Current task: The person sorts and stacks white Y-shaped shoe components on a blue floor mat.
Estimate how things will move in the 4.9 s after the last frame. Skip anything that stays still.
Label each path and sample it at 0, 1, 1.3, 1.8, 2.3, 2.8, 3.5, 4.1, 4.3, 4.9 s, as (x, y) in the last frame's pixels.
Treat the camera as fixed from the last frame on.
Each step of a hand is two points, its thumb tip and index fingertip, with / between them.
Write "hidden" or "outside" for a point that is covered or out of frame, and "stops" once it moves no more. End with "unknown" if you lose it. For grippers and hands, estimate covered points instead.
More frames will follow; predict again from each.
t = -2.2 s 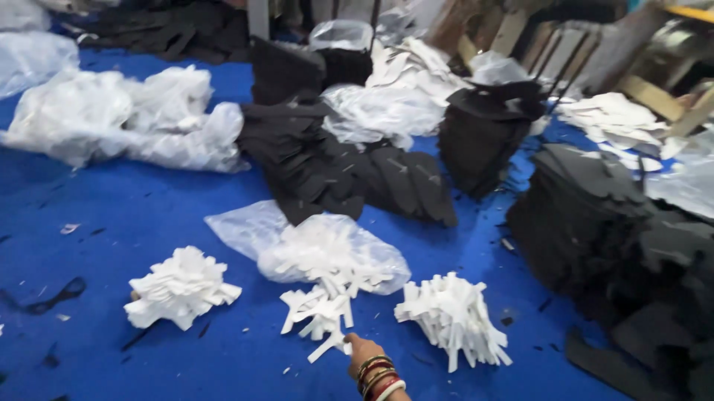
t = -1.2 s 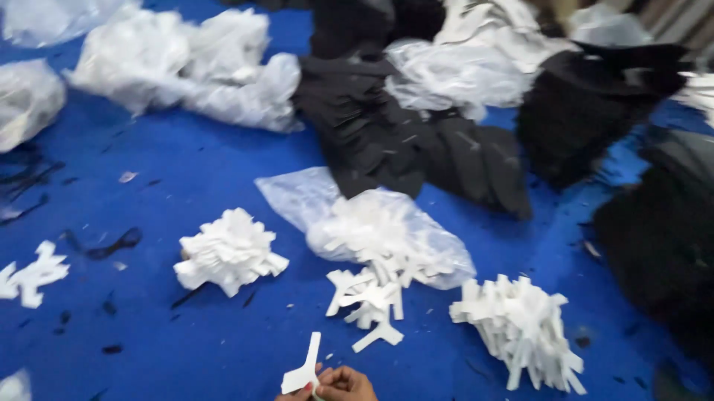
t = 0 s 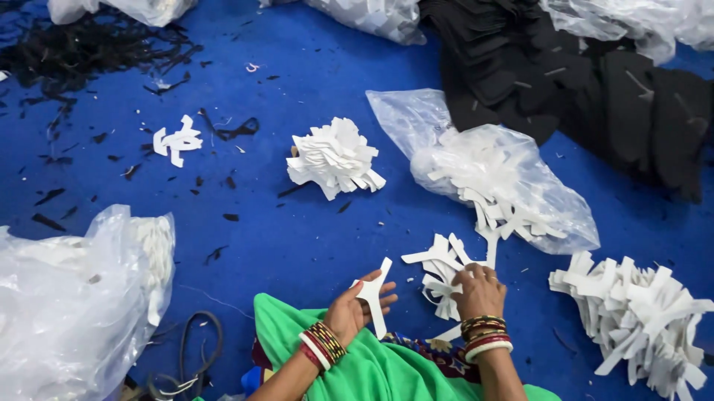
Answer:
handful of white Y-shaped pieces: (371, 291) (374, 288) (370, 291) (364, 293) (351, 291) (363, 298) stops
white Y-shaped piece: (446, 258) (385, 301) (380, 306) (375, 298) (579, 263) hidden hidden hidden hidden hidden
white Y-shaped piece: hidden hidden hidden hidden hidden (461, 258) (453, 246) (594, 272) (683, 314) (667, 333)
left hand: (360, 280)/(380, 270) (369, 288)/(378, 267) (367, 292)/(372, 264) (357, 282)/(373, 274) (345, 279)/(361, 270) (357, 281)/(375, 277) (360, 282)/(379, 275) (365, 295)/(366, 277) stops
right hand: (452, 298)/(453, 285) (385, 295)/(382, 288) (377, 298)/(379, 290) (372, 299)/(376, 293) (580, 286)/(581, 277) (460, 263)/(463, 256) (467, 264)/(443, 241) (617, 275)/(623, 274) (659, 302)/(684, 310) (435, 300)/(432, 271)

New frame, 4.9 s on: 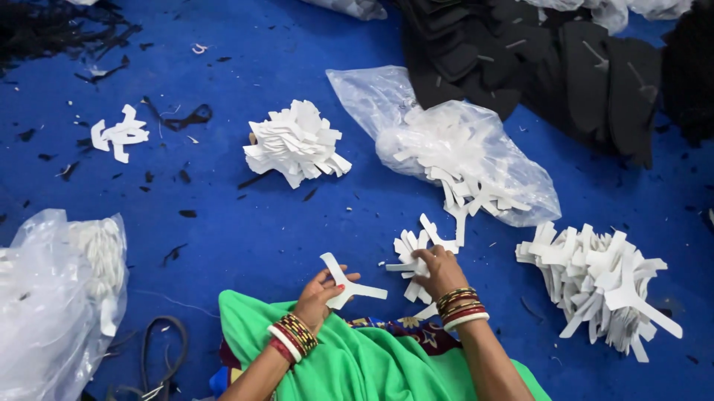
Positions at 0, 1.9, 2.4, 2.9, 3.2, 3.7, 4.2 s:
handful of white Y-shaped pieces: (346, 288) (109, 237) (131, 227) (359, 284) (345, 289) stops
white Y-shaped piece: hidden hidden hidden hidden (445, 256) (456, 257) (383, 283)
left hand: (342, 286)/(347, 267) (103, 238)/(97, 217) (122, 229)/(109, 212) (343, 272)/(349, 253) (338, 285)/(342, 270) (341, 286)/(347, 271) (318, 265)/(346, 267)

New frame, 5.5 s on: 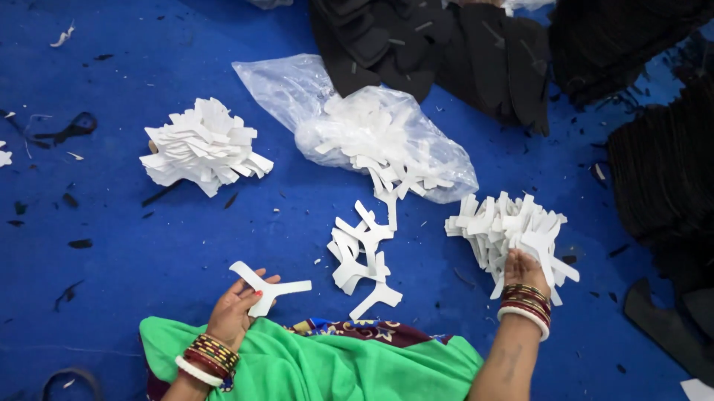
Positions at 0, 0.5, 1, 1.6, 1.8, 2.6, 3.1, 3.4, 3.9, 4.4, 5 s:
white Y-shaped piece: (369, 236) (377, 238) (372, 231) (341, 244) (315, 263) (275, 283) (269, 287) hidden hidden hidden hidden
white Y-shaped piece: hidden hidden hidden hidden hidden (357, 254) (353, 248) (442, 222) hidden hidden hidden
white Y-shaped piece: hidden hidden hidden hidden hidden hidden hidden (370, 260) (370, 260) (384, 254) (287, 278)
left hand: (260, 293)/(265, 273) (262, 289)/(267, 270) (260, 290)/(264, 271) (256, 286)/(263, 266) (253, 282)/(261, 264) (270, 271)/(281, 263) (261, 272)/(273, 264) (267, 280)/(279, 270) (264, 279)/(276, 269) (268, 277)/(280, 266) (267, 268)/(282, 260)
right hand: (529, 252)/(526, 250) (376, 255)/(382, 247) (371, 244)/(376, 238) (360, 251)/(350, 243) (334, 260)/(324, 251) (304, 273)/(304, 268) (357, 257)/(367, 254) (459, 229)/(455, 221) (430, 228)/(432, 224) (378, 262)/(381, 251) (291, 277)/(295, 270)

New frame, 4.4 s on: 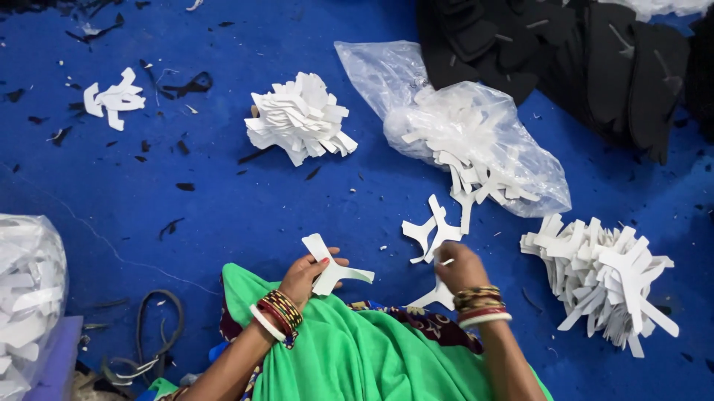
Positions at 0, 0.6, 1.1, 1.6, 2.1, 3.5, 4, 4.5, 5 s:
white Y-shaped piece: (443, 258) (343, 263) hidden hidden hidden hidden hidden hidden hidden
white Y-shaped piece: (444, 229) (444, 229) (449, 224) (476, 229) (575, 224) hidden hidden hidden hidden
white Y-shaped piece: (419, 233) (419, 233) (419, 233) (419, 233) (419, 233) (399, 248) (431, 253) (627, 247) hidden
right hand: (435, 265)/(440, 255) (348, 263)/(352, 257) (439, 233)/(455, 226) (464, 234)/(469, 239) (563, 236)/(565, 235) (412, 248)/(416, 241) (436, 236)/(437, 233) (622, 256)/(632, 237) (428, 280)/(452, 279)

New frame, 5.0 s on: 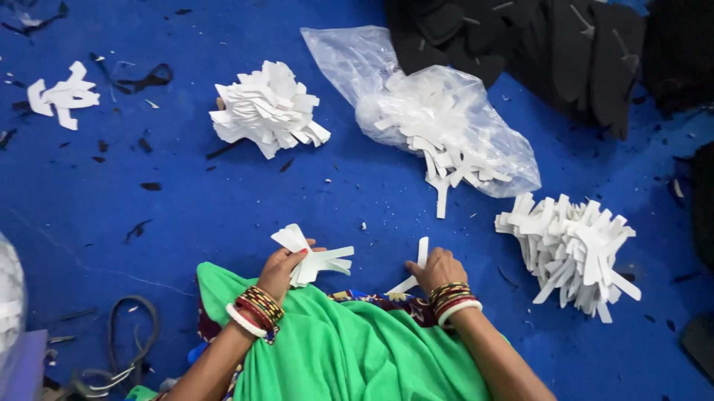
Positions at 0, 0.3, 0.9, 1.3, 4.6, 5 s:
clear plastic bag: (426, 115) (426, 115) (426, 115) (426, 115) (426, 115) (399, 136)
white Y-shaped piece: (419, 271) (419, 269) (417, 248) (412, 248) hidden hidden
right hand: (409, 266)/(432, 264) (415, 268)/(432, 264) (434, 240)/(436, 233) (420, 261)/(428, 253) (509, 29)/outside (530, 5)/outside

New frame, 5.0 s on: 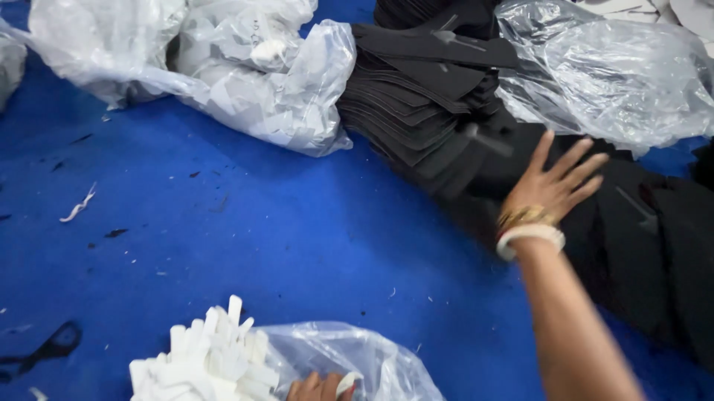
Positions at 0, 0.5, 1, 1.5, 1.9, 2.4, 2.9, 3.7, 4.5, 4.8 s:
clear plastic bag: (429, 368) outside hidden hidden outside outside outside outside outside (459, 392)
right hand: (522, 177)/(536, 132) outside/(418, 387) outside outside outside (429, 347)/(431, 340) outside outside outside outside/(445, 368)

